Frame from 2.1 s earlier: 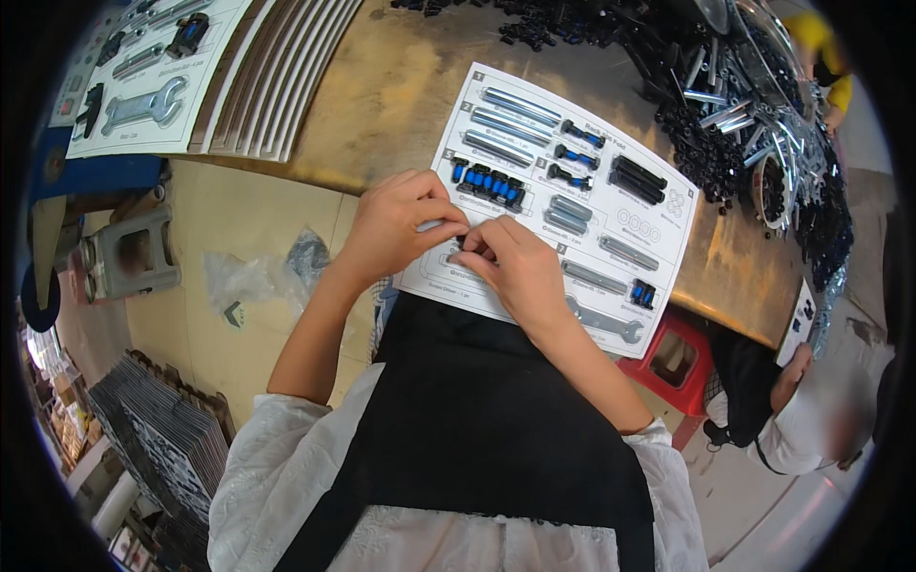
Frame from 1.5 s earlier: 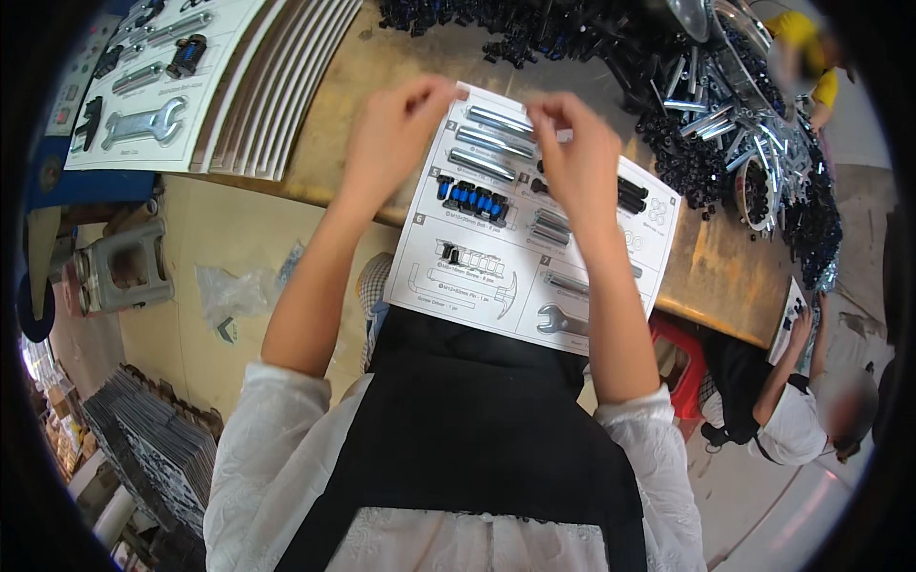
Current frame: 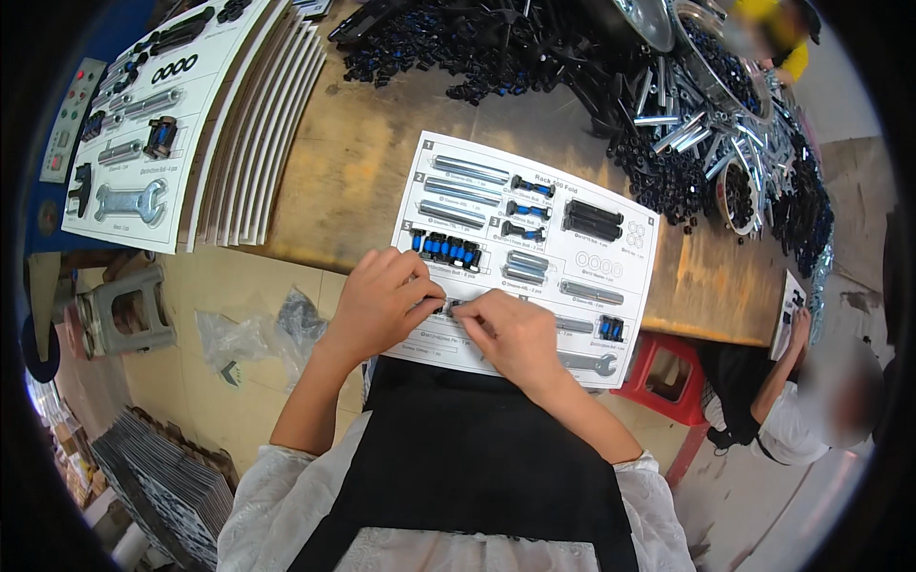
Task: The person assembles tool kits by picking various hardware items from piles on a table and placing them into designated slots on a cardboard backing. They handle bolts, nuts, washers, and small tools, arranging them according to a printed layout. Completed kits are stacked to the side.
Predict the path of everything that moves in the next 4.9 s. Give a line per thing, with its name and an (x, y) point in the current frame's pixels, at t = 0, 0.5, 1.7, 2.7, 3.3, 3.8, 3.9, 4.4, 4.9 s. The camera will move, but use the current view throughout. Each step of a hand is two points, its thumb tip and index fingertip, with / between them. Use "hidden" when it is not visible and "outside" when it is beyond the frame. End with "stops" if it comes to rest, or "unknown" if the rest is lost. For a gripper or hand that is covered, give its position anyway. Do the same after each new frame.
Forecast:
small black screw: hidden hidden (497, 281) (453, 308) stops
small black screw: hidden hidden (445, 198) (463, 311) stops
small black screw: hidden hidden hidden hidden (459, 115) (515, 124) (518, 124) (488, 312) (467, 310)
left hand: (437, 305)/(433, 298) (417, 168)/(421, 162) (432, 193)/(433, 191) (464, 100)/(451, 97) (447, 113)/(434, 107) (451, 126)/(446, 122) (448, 122)/(443, 119) (468, 297)/(466, 292) (448, 317)/(460, 295)
right hand: (462, 310)/(467, 308) (482, 147)/(485, 138) (496, 283)/(501, 273) (483, 99)/(476, 94) (466, 107)/(468, 107) (519, 124)/(523, 121) (517, 126)/(519, 122) (493, 318)/(500, 315) (472, 317)/(482, 315)

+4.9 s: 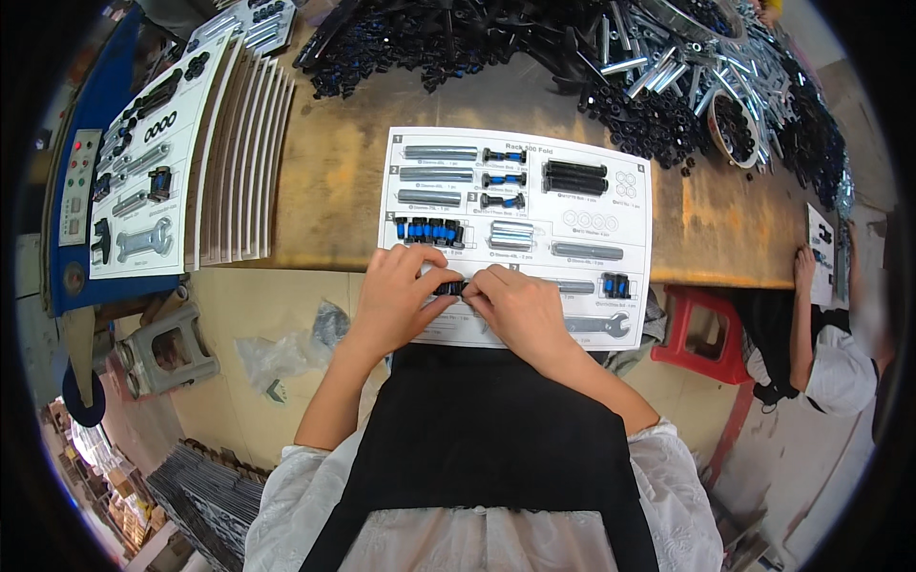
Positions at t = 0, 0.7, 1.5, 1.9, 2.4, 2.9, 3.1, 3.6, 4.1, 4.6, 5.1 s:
small black hammer-shaped tool: hidden hidden (469, 287) (466, 308) (450, 309) (443, 302) stops
silver hex key: hidden hidden hidden hidden hidden hidden hidden outside (402, 316) (427, 321) (420, 320)
left hand: (449, 299)/(454, 276) (428, 269)/(431, 260) (440, 298)/(455, 281) (436, 320)/(448, 306) (405, 303)/(398, 287) (376, 192)/(378, 183) (377, 200)/(383, 195) (366, 198)/(376, 203) (345, 216)/(367, 224) (405, 325)/(396, 298) (359, 297)/(358, 276)
right hand: (471, 296)/(479, 292) (558, 43)/(570, 31) (504, 308)/(500, 299) (490, 321)/(493, 299) (485, 314)/(488, 290) outside outside outside (423, 338)/(423, 327) (460, 328)/(466, 319) (666, 161)/(688, 141)

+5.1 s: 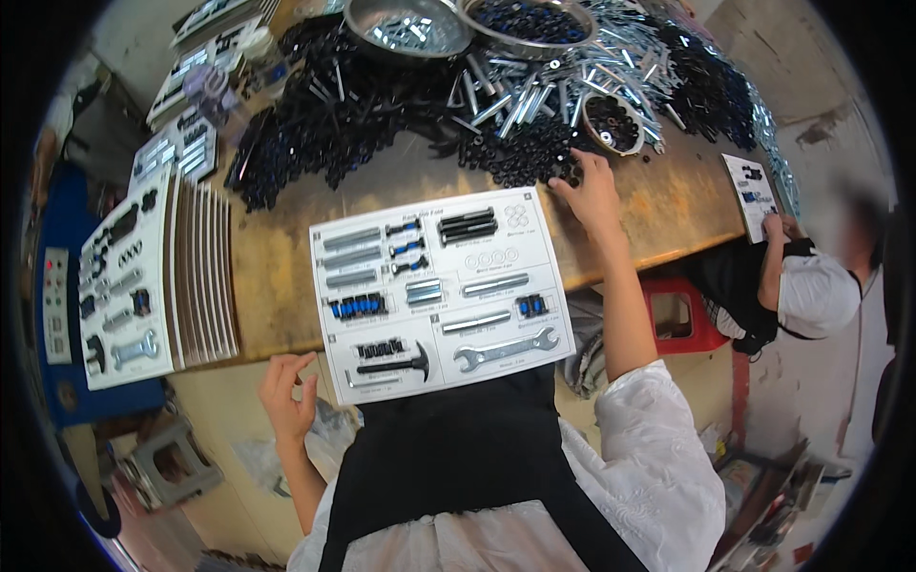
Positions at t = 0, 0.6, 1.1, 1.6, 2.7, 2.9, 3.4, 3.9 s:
black nut: hidden hidden hidden hidden (548, 209) (551, 212) (500, 218) (510, 221)
black nut: hidden hidden hidden hidden hidden (560, 195) (520, 207) (517, 209)
black nut: hidden hidden hidden hidden (576, 207) (562, 210) (523, 217) (520, 219)
left hand: (316, 374)/(311, 357) (498, 189)/(490, 177) (482, 182)/(489, 172) (545, 209)/(550, 200) (548, 219)/(546, 202) (547, 223)/(550, 208) (491, 225)/(505, 183) (497, 224)/(505, 177)
right hand: (552, 181)/(569, 154) (556, 189)/(561, 162) (561, 214)/(577, 186) (574, 202)/(577, 200) (568, 215)/(567, 187) (556, 209)/(556, 188) (516, 223)/(512, 201) (534, 203)/(532, 179)

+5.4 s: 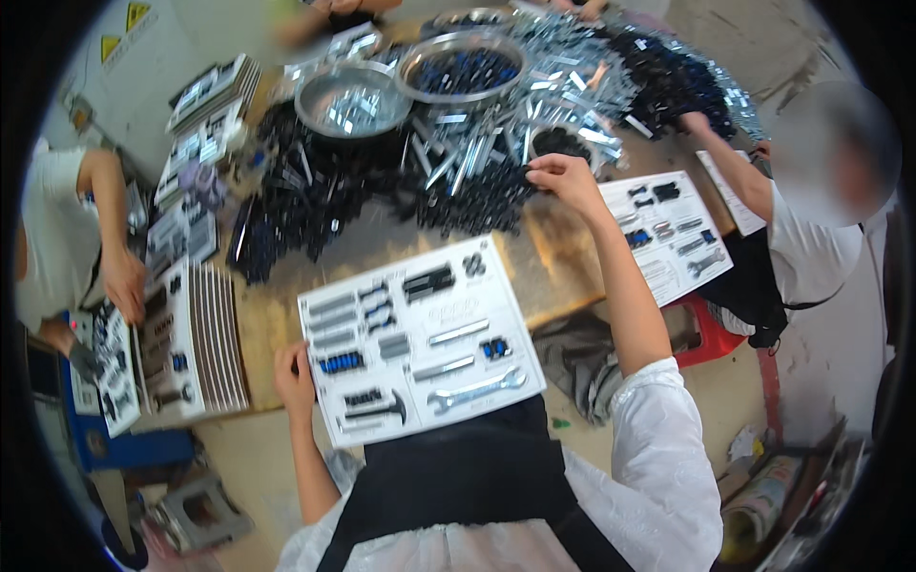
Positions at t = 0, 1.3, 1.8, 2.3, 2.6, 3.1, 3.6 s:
black washer: hidden hidden hidden hidden (414, 329) (416, 334) (436, 318)
black washer: hidden (567, 152) (475, 306) (474, 303) (444, 312) stops
left hand: (299, 352)/(303, 347) (301, 351)/(304, 345) (430, 335)/(445, 325) (450, 324)/(462, 311) (406, 327)/(419, 321) (409, 340)/(415, 336) (426, 330)/(436, 321)
right hand: (529, 181)/(527, 174) (562, 166)/(563, 144) (510, 311)/(480, 306) (508, 310)/(480, 302) (485, 317)/(454, 312) stops

